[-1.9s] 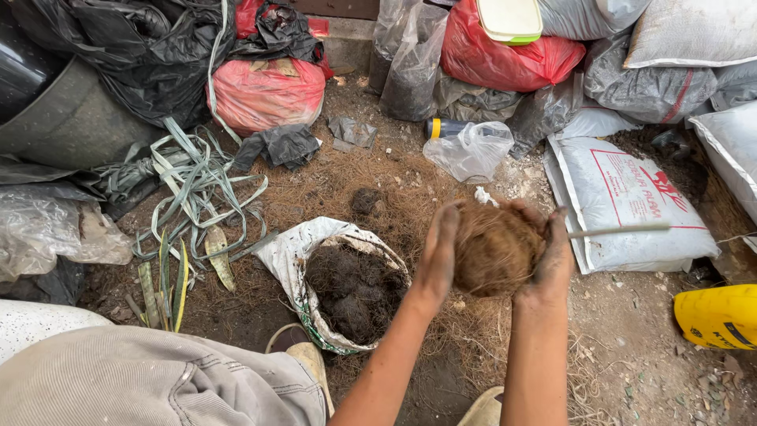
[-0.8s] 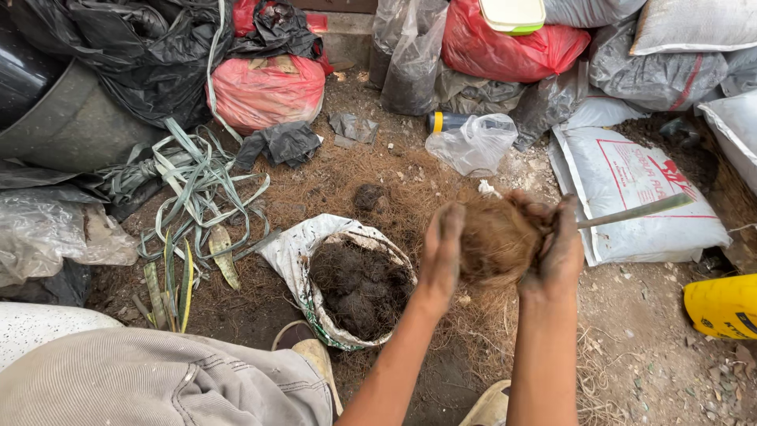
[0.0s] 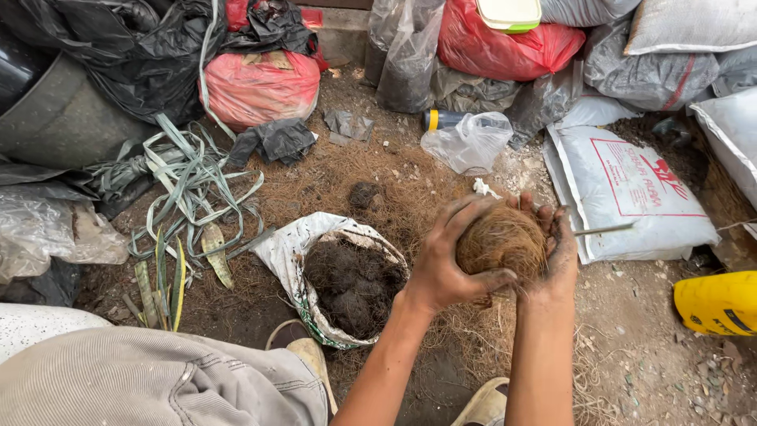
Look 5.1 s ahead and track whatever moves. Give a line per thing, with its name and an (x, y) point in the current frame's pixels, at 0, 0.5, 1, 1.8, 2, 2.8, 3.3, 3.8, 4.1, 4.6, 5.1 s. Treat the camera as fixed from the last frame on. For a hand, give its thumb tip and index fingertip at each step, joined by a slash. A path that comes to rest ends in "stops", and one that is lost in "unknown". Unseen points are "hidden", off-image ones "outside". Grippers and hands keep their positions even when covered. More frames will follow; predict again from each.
coconut fiber ball with plant leaf: (503, 244) (483, 243) (476, 243) (536, 241) (513, 238) (512, 239) (479, 247) (516, 244) (486, 257) (480, 278) (476, 273)
thin beige twine: (589, 367) (589, 367) (589, 367) (589, 367) (589, 367) (589, 367) (589, 367) (589, 367) (589, 367) (589, 367) (574, 376)
left hand: (515, 285)/(491, 200) (436, 206)/(479, 209) (437, 217)/(439, 212) (502, 237)/(471, 190) (528, 255)/(497, 198) (529, 282)/(503, 211) (449, 210)/(489, 217) (530, 245)/(486, 207) (462, 225)/(474, 226) (458, 244)/(481, 255) (448, 240)/(474, 253)
right hand: (569, 208)/(547, 208) (609, 206)/(526, 178) (520, 211)/(512, 214) (578, 227)/(558, 211) (563, 221)/(529, 214) (559, 217)/(525, 203) (527, 212)/(513, 238) (578, 230)/(547, 222) (525, 227)/(499, 225) (552, 261)/(543, 242) (485, 342)/(487, 334)

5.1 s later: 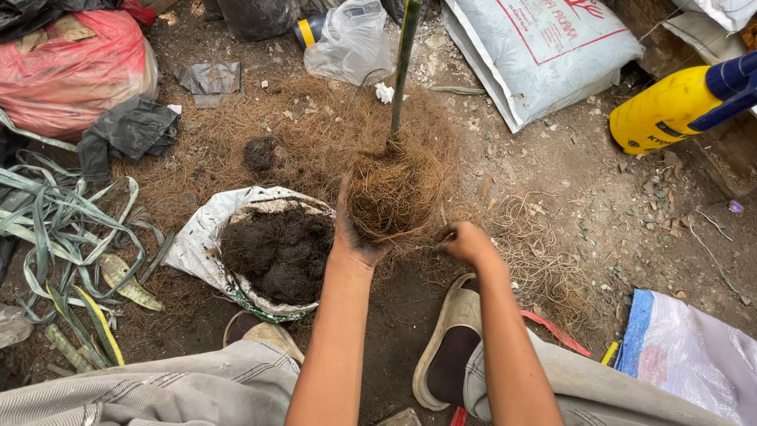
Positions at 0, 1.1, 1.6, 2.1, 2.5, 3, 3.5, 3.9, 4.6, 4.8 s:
coconut fiber ball with plant leaf: (392, 193) (350, 175) (348, 175) (346, 178) (347, 176) (356, 181) (358, 179) (354, 179) (367, 178) (362, 171)
thin beige twine: (523, 246) (463, 216) (523, 241) (531, 249) (522, 244) (522, 246) (524, 245) (524, 244) (538, 252) (537, 251)
left hand: (347, 172)/(386, 172) (310, 173)/(355, 158) (312, 176)/(349, 167) (320, 176)/(354, 167) (315, 176)/(354, 167) (318, 172)/(358, 164) (314, 175)/(355, 163) (307, 174)/(351, 160) (316, 164)/(363, 152) (302, 166)/(343, 147)
right hand: (437, 249)/(438, 241) (427, 158)/(431, 146) (417, 147)/(426, 132) (427, 142)/(432, 127) (412, 154)/(417, 138) (415, 144)/(422, 135) (414, 145)/(418, 137) (411, 159)/(413, 142) (444, 141)/(439, 160) (439, 137)/(434, 154)

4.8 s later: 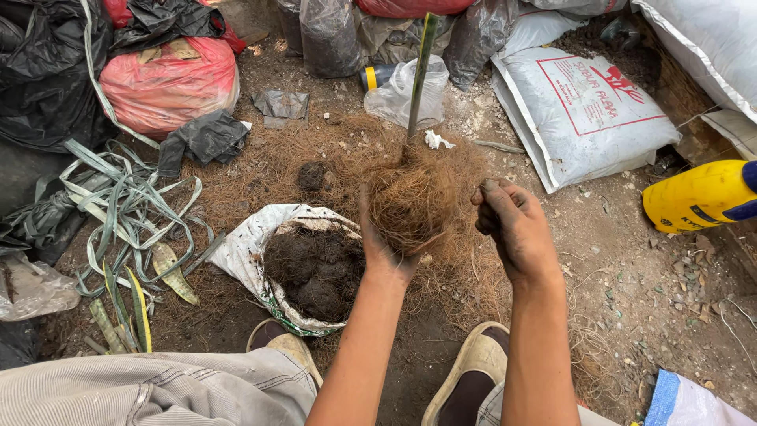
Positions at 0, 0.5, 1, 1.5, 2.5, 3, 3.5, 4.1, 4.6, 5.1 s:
coconut fiber ball with plant leaf: (412, 204) (440, 188) (451, 210) (405, 185) (423, 187) (383, 167) (378, 161) (366, 160) (375, 161) (365, 161)
thin beige twine: (572, 302) (550, 295) (502, 289) (464, 268) (479, 270) (463, 278) (457, 244) (439, 233) (442, 242) (433, 233)
left hand: (361, 190)/(396, 180) (389, 191)/(401, 165) (454, 220)/(421, 177) (396, 186)/(382, 174) (425, 195)/(390, 183) (333, 175)/(358, 172) (325, 176)/(370, 167) (311, 176)/(366, 153) (315, 178)/(370, 160) (303, 172)/(363, 153)
right hand: (489, 184)/(482, 198) (486, 175)/(481, 171) (485, 185)/(475, 189) (448, 233)/(441, 235) (463, 216)/(456, 226) (443, 226)/(452, 249) (465, 228)/(457, 222) (434, 214)/(434, 206) (433, 205)/(435, 202) (430, 209)/(428, 200)

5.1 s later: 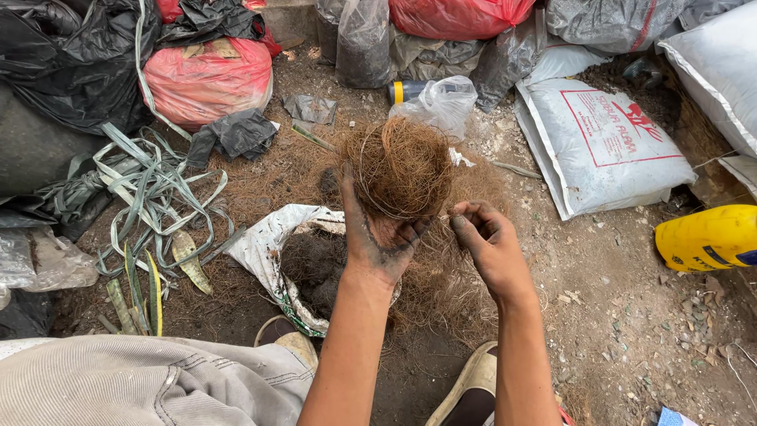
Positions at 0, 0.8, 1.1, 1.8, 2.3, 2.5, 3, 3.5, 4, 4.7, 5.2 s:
coconut fiber ball with plant leaf: (399, 167) (396, 162) (396, 164) (376, 160) (348, 152) (342, 153) (354, 161) (385, 167) (393, 170) (397, 176) (400, 180)
thin beige twine: (455, 243) (444, 252) (452, 253) (484, 286) (450, 253) (448, 250) (455, 234) (467, 229) (466, 239) (459, 244) (459, 244)
left hand: (341, 171)/(396, 160) (341, 176)/(391, 160) (339, 176)/(386, 162) (321, 171)/(378, 155) (293, 168)/(356, 147) (287, 170)/(341, 144) (305, 167)/(365, 146) (332, 174)/(383, 159) (336, 175)/(398, 161) (343, 175)/(401, 162) (345, 180)/(403, 170)
right hand: (455, 219)/(453, 211) (446, 253)/(441, 245) (475, 259)/(473, 257) (411, 244)/(423, 261) (436, 253)/(457, 235) (439, 249)/(453, 238) (452, 234)/(460, 220) (480, 222)/(478, 219) (467, 217)/(465, 216) (465, 214)/(464, 207) (462, 215)/(462, 213)

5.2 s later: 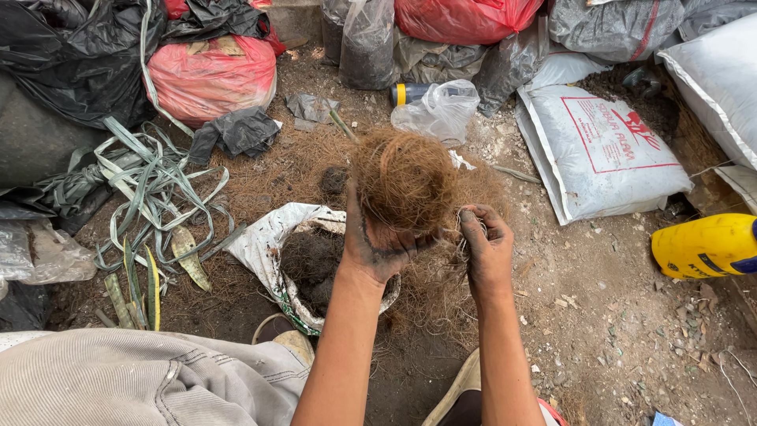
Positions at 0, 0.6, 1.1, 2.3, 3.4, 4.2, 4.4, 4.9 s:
coconut fiber ball with plant leaf: (402, 181) (351, 162) (318, 154) (322, 158) (256, 151) (396, 188) (387, 180) (333, 166)
thin beige twine: (459, 246) (471, 244) (488, 271) (477, 262) (472, 264) (442, 258) (450, 268) (474, 285)
left hand: (347, 180)/(405, 172) (304, 177)/(355, 157) (269, 177)/(319, 147) (271, 180)/(328, 150) (195, 170)/(265, 125) (347, 181)/(389, 175) (332, 185)/(379, 177) (274, 167)/(331, 138)
right hand: (463, 217)/(462, 216) (470, 237)/(471, 221) (530, 254)/(538, 250) (521, 240)/(532, 234) (497, 251)/(491, 265) (440, 231)/(443, 227) (450, 233)/(447, 227) (496, 245)/(489, 258)

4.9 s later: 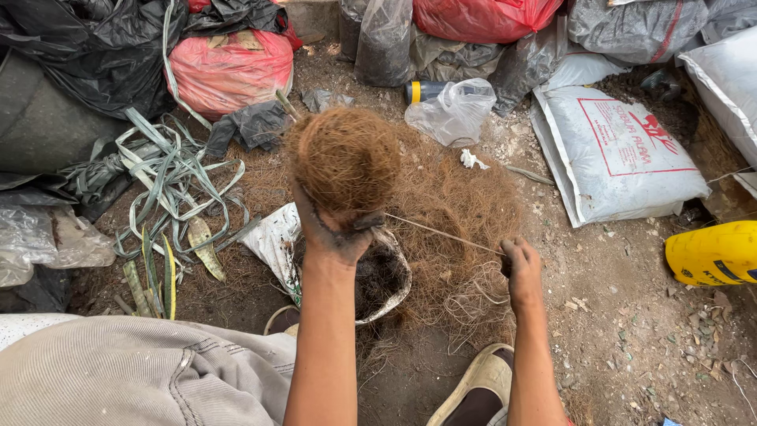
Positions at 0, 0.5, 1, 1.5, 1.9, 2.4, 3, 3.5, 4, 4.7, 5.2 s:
coconut fiber ball with plant leaf: (345, 161) (300, 155) (332, 158) (370, 179) (393, 185) (383, 172) (341, 162) (386, 168) (470, 223) (427, 186) (453, 198)
thin beige twine: (483, 284) (485, 284) (504, 290) (537, 283) (514, 279) (495, 283) (501, 284) (515, 270) (499, 303) (458, 288) (469, 288)
left hand: (287, 161)/(344, 133) (246, 178)/(289, 142) (269, 169)/(313, 128) (319, 163)/(345, 152) (343, 184)/(375, 152) (323, 161)/(360, 141) (270, 162)/(328, 134) (314, 161)/(365, 136) (460, 208)/(423, 195) (419, 188)/(406, 177) (397, 191)/(411, 172)
right hand: (507, 245)/(499, 258) (516, 244)/(512, 263) (588, 257)/(571, 282) (649, 258)/(647, 251) (448, 226)/(443, 214) (536, 210)/(515, 215) (550, 244)/(555, 247) (433, 233)/(438, 247) (534, 191)/(528, 195) (444, 249)/(434, 255) (475, 239)/(470, 234)

